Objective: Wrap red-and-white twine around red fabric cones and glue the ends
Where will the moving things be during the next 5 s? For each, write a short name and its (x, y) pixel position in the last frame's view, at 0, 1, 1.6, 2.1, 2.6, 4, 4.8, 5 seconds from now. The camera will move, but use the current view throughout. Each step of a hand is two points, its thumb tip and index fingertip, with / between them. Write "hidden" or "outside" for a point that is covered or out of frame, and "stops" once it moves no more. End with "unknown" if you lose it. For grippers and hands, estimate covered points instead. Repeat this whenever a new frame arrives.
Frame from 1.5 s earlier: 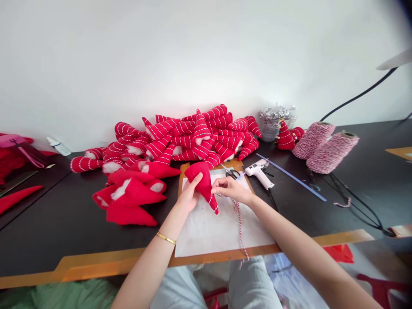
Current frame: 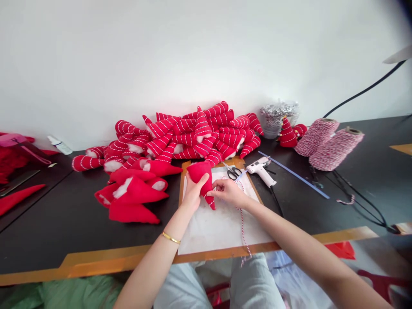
left hand: (207, 174)/(198, 167) (194, 168)/(210, 171) (197, 169)/(201, 169) (201, 170)/(208, 171) (190, 168)/(208, 169) (203, 171)/(202, 167) (190, 168)/(207, 167) (202, 170)/(198, 166)
right hand: (206, 193)/(213, 194) (209, 189)/(211, 194) (210, 189)/(211, 191) stops

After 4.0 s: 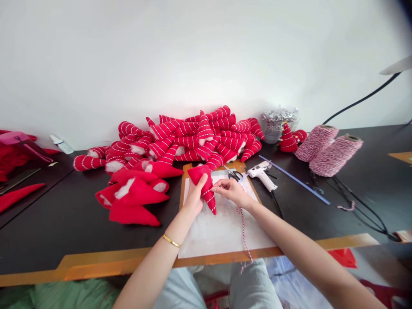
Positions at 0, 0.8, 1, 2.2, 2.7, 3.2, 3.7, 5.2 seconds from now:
red fabric cone: (204, 183) (205, 184) (208, 179) (206, 187) (211, 178) (212, 178) (211, 178) (209, 189)
left hand: (205, 173)/(204, 170) (192, 170)/(209, 170) (204, 173)/(200, 168) (197, 170)/(216, 174) (213, 180)/(201, 169) (214, 180)/(202, 167) (213, 178)/(202, 168) (206, 174)/(209, 174)
right hand: (211, 190)/(213, 192) (213, 186)/(216, 193) (212, 188)/(215, 191) (213, 187)/(214, 191) (219, 179)/(223, 184) (221, 177)/(220, 180) (222, 175)/(224, 179) (216, 180)/(220, 187)

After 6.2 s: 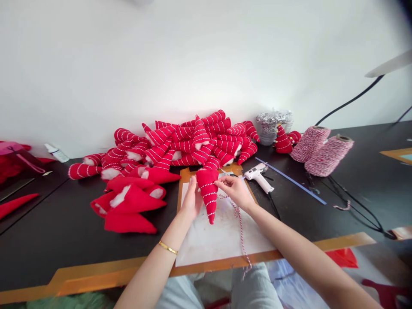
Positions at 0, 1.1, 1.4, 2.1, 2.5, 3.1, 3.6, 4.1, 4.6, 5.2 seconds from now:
red fabric cone: (208, 190) (206, 195) (206, 195) (204, 193) (207, 195) (207, 194) (206, 194) (207, 192) (214, 188) (225, 171)
right hand: (212, 183)/(216, 188) (212, 185)/(216, 192) (211, 187)/(214, 190) (214, 183)/(217, 187) (213, 184)/(217, 189) (214, 182)/(217, 186) (216, 180)/(217, 178) (216, 179)/(215, 176) (223, 173)/(224, 177) (238, 163)/(243, 170)

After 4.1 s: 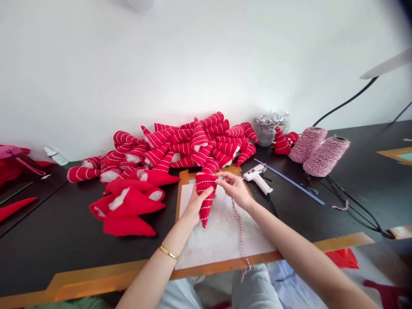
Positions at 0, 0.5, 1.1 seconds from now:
red fabric cone: (206, 194) (213, 189) (223, 173)
left hand: (214, 188)/(207, 181) (207, 183)/(217, 184) (213, 194)/(214, 178)
right hand: (215, 180)/(214, 178) (222, 175)/(222, 178) (237, 165)/(241, 172)

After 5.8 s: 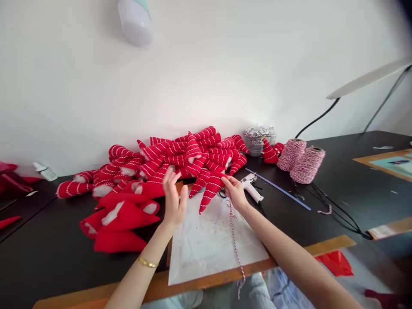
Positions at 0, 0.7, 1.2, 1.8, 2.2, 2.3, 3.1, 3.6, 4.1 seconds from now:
red fabric cone: (211, 189) (214, 188) (211, 191) (206, 203) (202, 208) (200, 209) (199, 216) stops
red-and-white twine strand: (232, 234) (230, 234) (229, 235) (228, 238) (228, 238) (228, 239) (223, 242) stops
left hand: (188, 185)/(185, 178) (204, 213)/(202, 191) (203, 202)/(202, 193) (204, 203)/(204, 196) (200, 200)/(204, 196) (198, 198)/(205, 196) (194, 197)/(202, 195) (203, 201)/(201, 195) (186, 192)/(186, 188)
right hand: (223, 178)/(223, 182) (224, 178)/(225, 181) (221, 180)/(221, 183) (213, 187)/(214, 190) (209, 192)/(211, 196) (207, 194)/(210, 198) (206, 196)/(209, 200) (206, 196)/(206, 193) (206, 196)/(207, 199)

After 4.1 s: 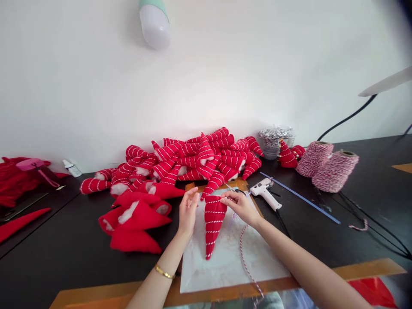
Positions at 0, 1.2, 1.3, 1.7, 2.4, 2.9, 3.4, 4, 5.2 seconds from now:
red fabric cone: (214, 221) (218, 230) (218, 230) (218, 228) (212, 217) (213, 219) (214, 221) (213, 221) (220, 232)
red-and-white twine strand: (241, 251) (249, 241) (254, 250) stops
black-handled scissors: (237, 196) (237, 196) (237, 196) (236, 194) (224, 212) (224, 212) (223, 210) (235, 191) (236, 189)
left hand: (199, 194)/(199, 190) (214, 205)/(215, 207) (214, 204)/(215, 206) (212, 203)/(213, 205) (200, 197)/(202, 200) (202, 197)/(204, 201) (205, 199)/(206, 204) (205, 200)/(207, 203) (215, 207)/(217, 207)
right hand: (220, 200)/(221, 203) (240, 178)/(236, 177) (240, 181)/(237, 180) (235, 197)/(237, 197) (219, 207)/(225, 223) (218, 205)/(225, 221) (217, 206)/(223, 219) (228, 196)/(235, 200) (221, 206)/(216, 205)

